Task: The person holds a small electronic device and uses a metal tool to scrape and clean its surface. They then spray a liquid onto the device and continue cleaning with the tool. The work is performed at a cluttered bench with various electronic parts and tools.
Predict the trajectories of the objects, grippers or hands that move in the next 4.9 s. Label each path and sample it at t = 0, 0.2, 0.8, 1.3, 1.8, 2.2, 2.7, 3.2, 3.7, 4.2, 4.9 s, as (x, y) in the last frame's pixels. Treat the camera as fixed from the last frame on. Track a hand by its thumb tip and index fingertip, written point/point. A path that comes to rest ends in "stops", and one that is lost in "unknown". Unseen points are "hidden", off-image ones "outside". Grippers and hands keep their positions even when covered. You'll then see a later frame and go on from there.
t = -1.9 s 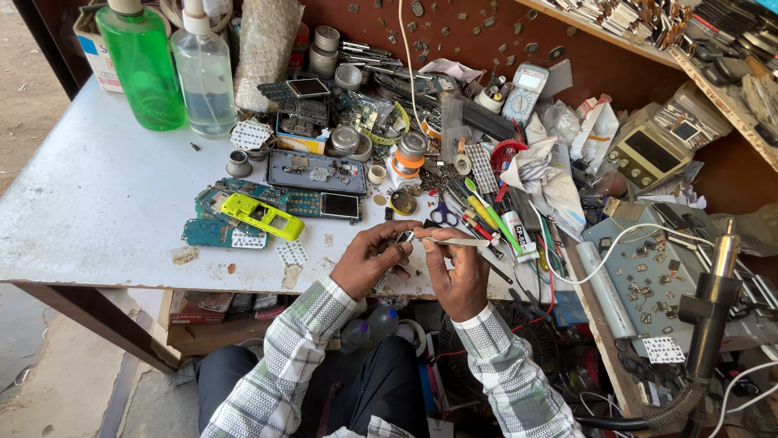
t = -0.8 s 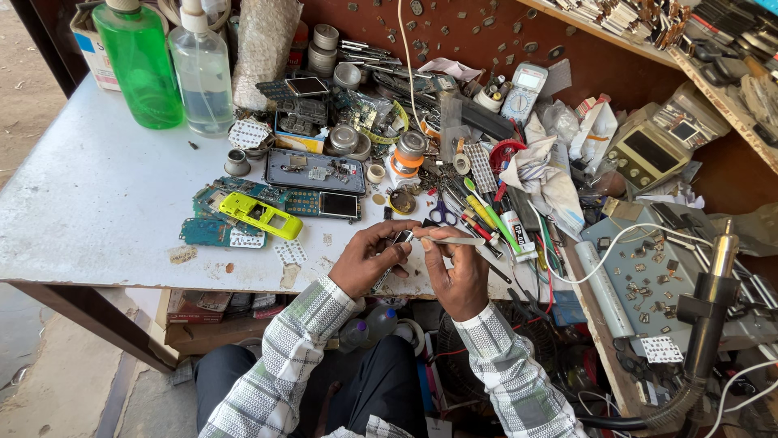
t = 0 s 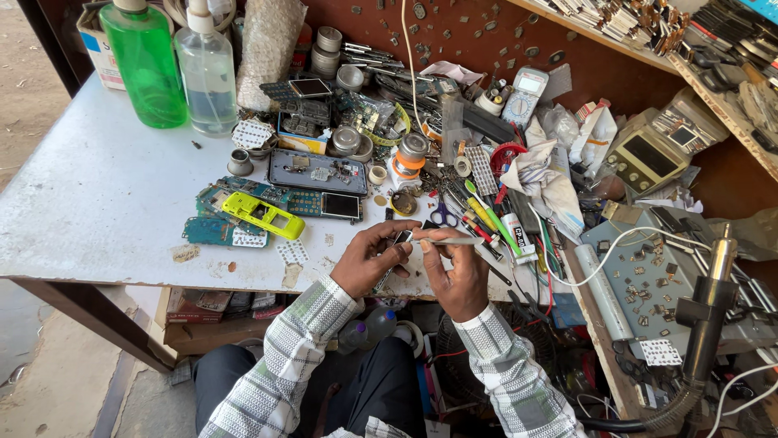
blue phone circuit board with screen: (399, 240) (399, 241) (399, 240) (400, 240) (398, 239) (398, 240) (337, 246) (365, 247) (389, 247) (392, 244) (396, 244)
metal tweezers: (450, 241) (452, 240) (451, 243) (452, 241) (450, 243) (483, 244) (504, 288) (500, 287) (463, 247) (458, 243) (455, 226)
left hand: (410, 247)/(419, 226) (410, 247)/(419, 226) (409, 246)/(420, 227) (409, 246)/(419, 226) (408, 245)/(418, 225) (408, 248)/(414, 215) (322, 258)/(365, 222) (327, 247)/(367, 211) (385, 258)/(380, 217) (394, 257)/(385, 215) (400, 255)/(388, 212)
right hand: (426, 245)/(435, 232) (429, 244)/(436, 230) (428, 244)/(436, 231) (428, 244)/(436, 232) (426, 245)/(434, 233) (445, 245)/(457, 230) (474, 291)/(485, 279) (470, 290)/(480, 276) (433, 254)/(439, 243) (430, 246)/(436, 234) (430, 240)/(437, 229)

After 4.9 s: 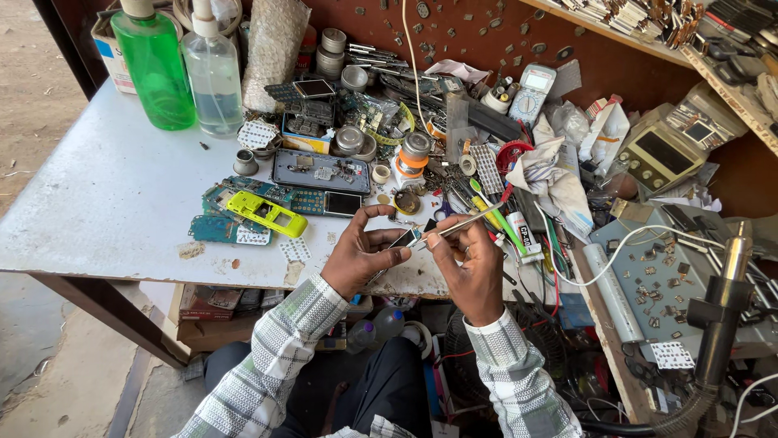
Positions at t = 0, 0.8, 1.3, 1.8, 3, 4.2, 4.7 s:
metal tweezers: (458, 225) (463, 239) (450, 264) (453, 261) (452, 252) (431, 293) (467, 237)
left hand: (404, 254)/(393, 211) (405, 253)/(395, 209) (406, 252)/(404, 222) stops
right hand: (433, 239)/(441, 227) (436, 243)/(446, 230) (424, 257)/(435, 246) (426, 255)/(438, 244) (424, 249)/(434, 238) (414, 267)/(421, 264) (438, 242)/(445, 229)

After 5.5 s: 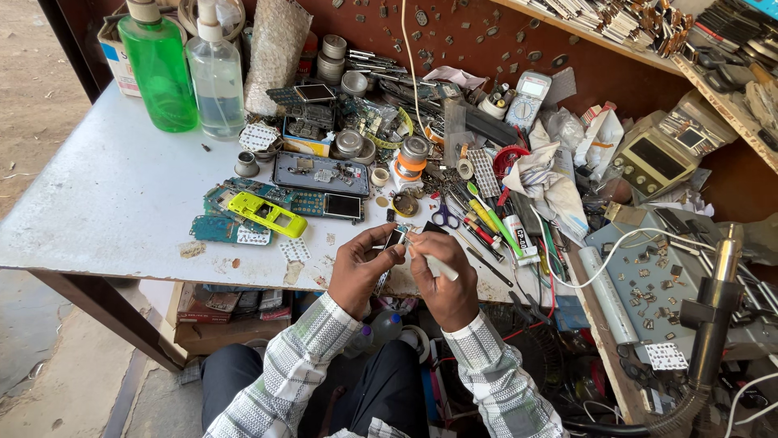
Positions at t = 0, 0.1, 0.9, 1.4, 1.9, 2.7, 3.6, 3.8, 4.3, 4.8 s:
metal tweezers: (435, 262) (434, 265) (466, 249) (453, 232) (448, 232) (460, 220) (448, 234) (449, 233) (448, 227) (456, 229)
left hand: (399, 251)/(396, 227) (401, 251)/(396, 228) (406, 248)/(405, 228) stops
right hand: (414, 252)/(421, 242) (412, 254)/(421, 243) (444, 250)/(451, 238) (424, 241)/(430, 231) (423, 243)/(431, 231) (437, 237)/(443, 223) (422, 243)/(430, 234) (425, 244)/(431, 234) (432, 242)/(436, 231) (431, 241)/(435, 230)

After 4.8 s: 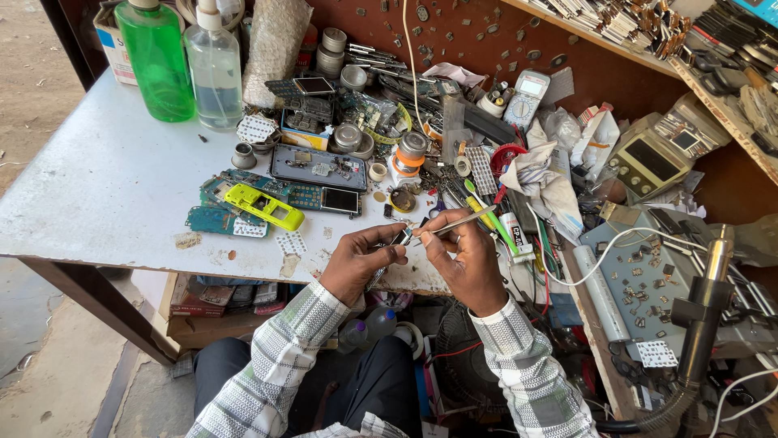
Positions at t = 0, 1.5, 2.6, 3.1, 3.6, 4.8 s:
blue phone circuit board with screen: (397, 241) (393, 243) hidden (354, 274) (402, 307) (396, 345)
metal tweezers: (453, 225) (471, 233) (500, 277) (425, 258) stops
left hand: (399, 252)/(403, 228) (400, 253)/(404, 226) (339, 243)/(382, 213) (357, 268)/(351, 224) (387, 288)/(408, 261) (384, 315)/(415, 299)
right hand: (428, 237)/(432, 226) (443, 246)/(450, 235) (464, 282)/(476, 273) (441, 279)/(444, 264) (436, 290)/(433, 276) (443, 276)/(441, 254)

